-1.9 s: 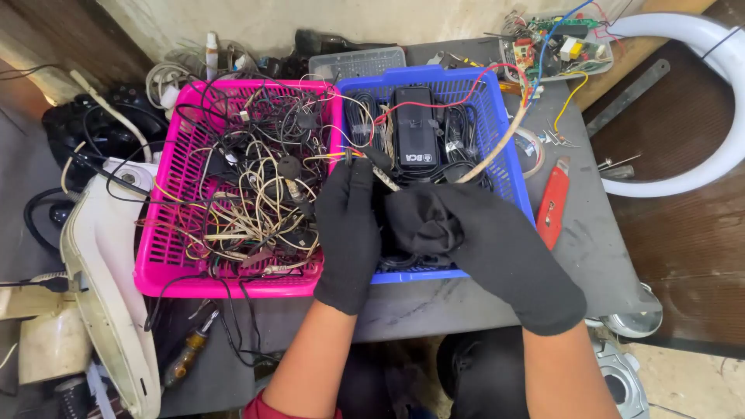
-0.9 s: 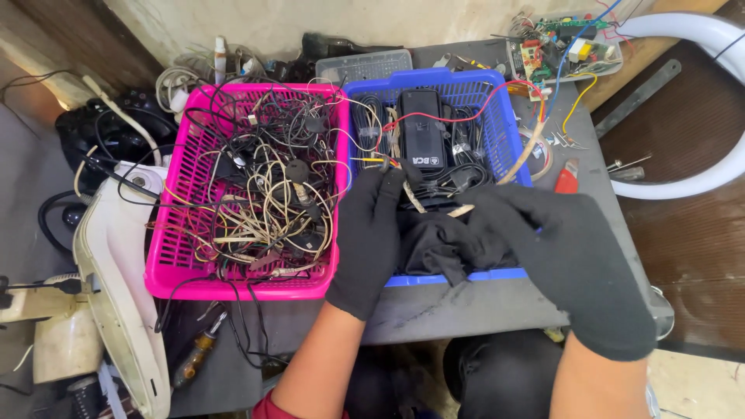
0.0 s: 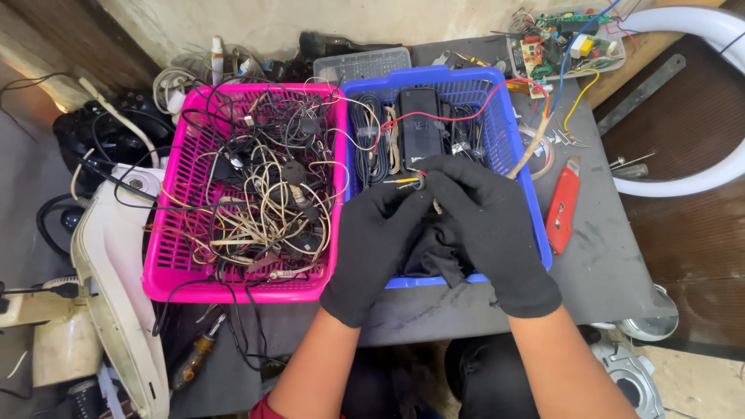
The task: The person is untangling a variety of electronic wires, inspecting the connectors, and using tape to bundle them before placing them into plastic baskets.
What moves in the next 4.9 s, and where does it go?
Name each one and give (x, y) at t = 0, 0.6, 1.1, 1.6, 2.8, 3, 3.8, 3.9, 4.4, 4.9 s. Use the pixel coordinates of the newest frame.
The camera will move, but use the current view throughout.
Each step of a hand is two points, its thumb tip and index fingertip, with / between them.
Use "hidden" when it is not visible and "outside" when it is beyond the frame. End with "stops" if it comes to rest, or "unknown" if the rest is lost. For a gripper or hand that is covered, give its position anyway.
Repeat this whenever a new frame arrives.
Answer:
left hand: (428, 192)/(437, 195) (430, 185)/(418, 163) (428, 187)/(414, 165) (419, 179)/(406, 159) (420, 182)/(411, 159) (414, 179)/(405, 156) (414, 180)/(407, 158) (416, 182)/(408, 163) (429, 184)/(412, 164) (437, 197)/(412, 153)
right hand: (435, 179)/(419, 169) (442, 167)/(429, 160) (438, 167)/(427, 163) (434, 165)/(423, 161) (438, 176)/(430, 167) (431, 173)/(426, 157) (436, 179)/(422, 165) (425, 193)/(421, 163) (443, 182)/(429, 163) (436, 184)/(431, 164)

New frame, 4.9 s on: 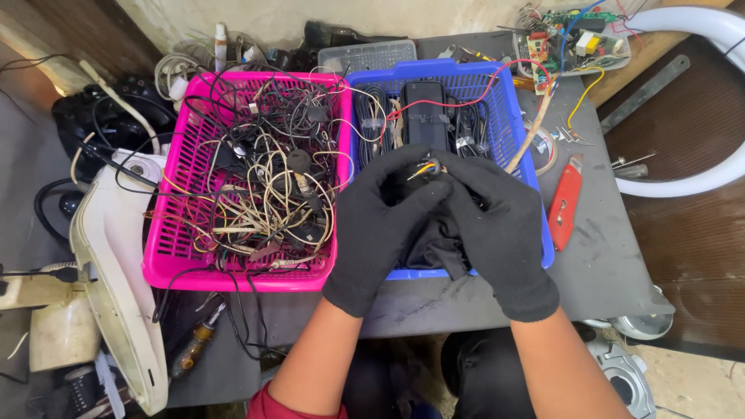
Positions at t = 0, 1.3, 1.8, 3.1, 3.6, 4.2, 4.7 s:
cream cable with red, blue and yellow wire ends: (485, 200) (500, 202) (480, 200) (471, 177) (464, 178) (465, 178) (457, 183)
left hand: (441, 187)/(418, 144) (432, 185)/(435, 170) (426, 175)/(421, 156) (406, 166)/(411, 144) (382, 167)/(390, 161) (408, 162)/(414, 165) (373, 156)/(375, 150)
right hand: (441, 174)/(436, 155) (450, 194)/(480, 122) (439, 181)/(436, 159) (437, 178)/(425, 166) (425, 176)/(418, 163) (411, 185)/(408, 172) (406, 186)/(396, 170)

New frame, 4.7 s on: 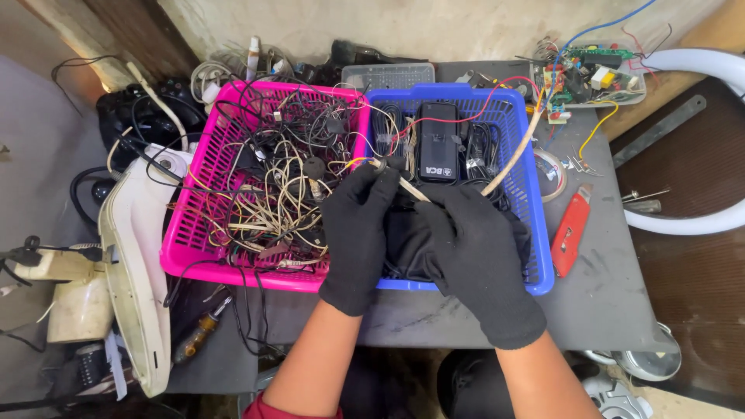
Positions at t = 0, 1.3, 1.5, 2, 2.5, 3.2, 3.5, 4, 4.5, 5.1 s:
cream cable with red, blue and yellow wire ends: (471, 201) (415, 181) (398, 181) (396, 186) (382, 174) (391, 172) (362, 169) (386, 173) (404, 185) (398, 188)
left hand: (393, 169)/(395, 164) (426, 174)/(426, 166) (402, 166)/(418, 172) (400, 169)/(411, 181) (386, 165)/(398, 151) (405, 169)/(414, 157) (380, 165)/(398, 166) (396, 172)/(402, 160) (415, 178)/(423, 165) (406, 172)/(370, 142)
right hand: (422, 200)/(413, 184) (441, 192)/(435, 182) (452, 185)/(453, 162) (501, 158)/(514, 130) (472, 188)/(457, 163) (469, 188)/(456, 169) (499, 179)/(511, 154) (474, 185)/(466, 193) (464, 189)/(452, 191) (491, 182)/(477, 178)

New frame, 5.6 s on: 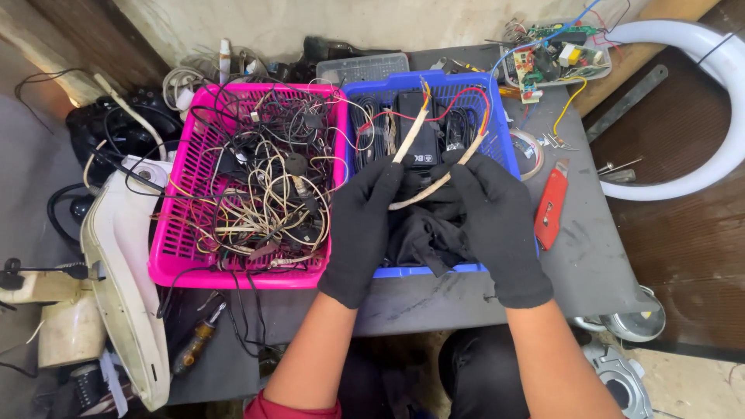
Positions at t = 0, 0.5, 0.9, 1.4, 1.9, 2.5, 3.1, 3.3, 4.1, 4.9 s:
cream cable with red, blue and yellow wire ends: (382, 198) (377, 200) (353, 202) (377, 216) (391, 217) (382, 219) (381, 220) (386, 218) (397, 222) (375, 222)
left hand: (395, 165)/(403, 155) (390, 163)/(409, 170) (384, 165)/(391, 175) (384, 157)/(397, 192) (440, 202)/(426, 185) (425, 190)/(417, 186) (425, 186)/(396, 206) (418, 186)/(387, 206) (436, 190)/(434, 197) (404, 185)/(394, 196)
right hand: (460, 166)/(451, 156) (453, 162)/(444, 145) (486, 155)/(467, 148) (484, 157)/(476, 132) (455, 183)/(449, 163) (430, 185)/(434, 143) (435, 160)/(434, 124) (480, 162)/(470, 143) (446, 162)/(439, 177) (419, 104)/(413, 110)

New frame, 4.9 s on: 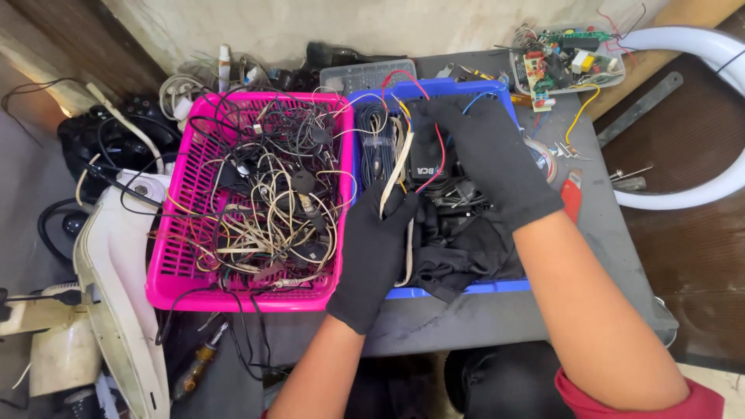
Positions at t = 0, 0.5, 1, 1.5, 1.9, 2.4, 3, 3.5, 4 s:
left hand: (415, 193)/(404, 204) (415, 192)/(416, 193) (416, 184)/(405, 202) (416, 185)/(397, 206) (412, 190)/(415, 202) (424, 190)/(405, 206) (439, 195)/(428, 196) (444, 194)/(435, 184) (423, 193)/(406, 205)
right hand: (431, 107)/(423, 114) (474, 77)/(459, 70) (469, 78)/(459, 90) (446, 93)/(438, 83) (506, 119)/(491, 55) (466, 168)/(435, 173) (464, 184)/(449, 178) (454, 183)/(440, 178) (458, 177)/(448, 171)

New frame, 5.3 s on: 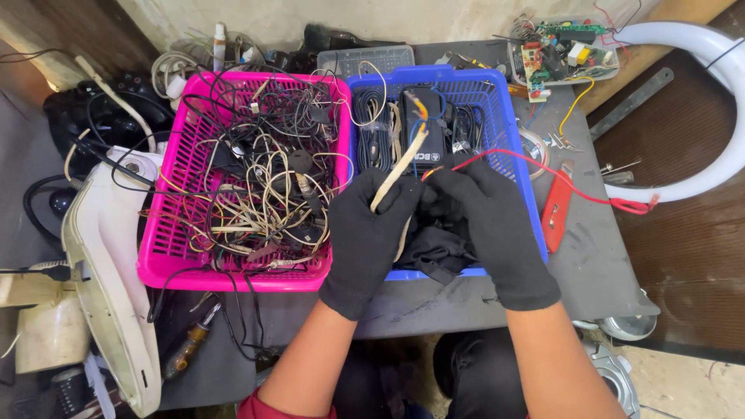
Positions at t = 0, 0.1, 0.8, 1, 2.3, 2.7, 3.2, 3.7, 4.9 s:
cream cable with red, blue and yellow wire ends: (374, 219) (372, 218) (375, 216) (378, 219) (371, 218) (374, 220) (389, 221) (373, 221) (382, 219)
left hand: (409, 179)/(394, 202) (404, 179)/(392, 200) (418, 172)/(393, 197) (423, 177)/(396, 204) (413, 182)/(402, 181) (417, 181)/(401, 193) (435, 187)/(419, 187) (418, 186)/(407, 183) (427, 184)/(405, 205)
right hand: (448, 170)/(441, 160) (431, 165)/(425, 155) (431, 169)/(422, 170) (428, 170)/(416, 169) (441, 194)/(428, 170) (437, 180)/(435, 167) (458, 157)/(456, 151) (437, 174)/(430, 171) (439, 163)/(428, 165)

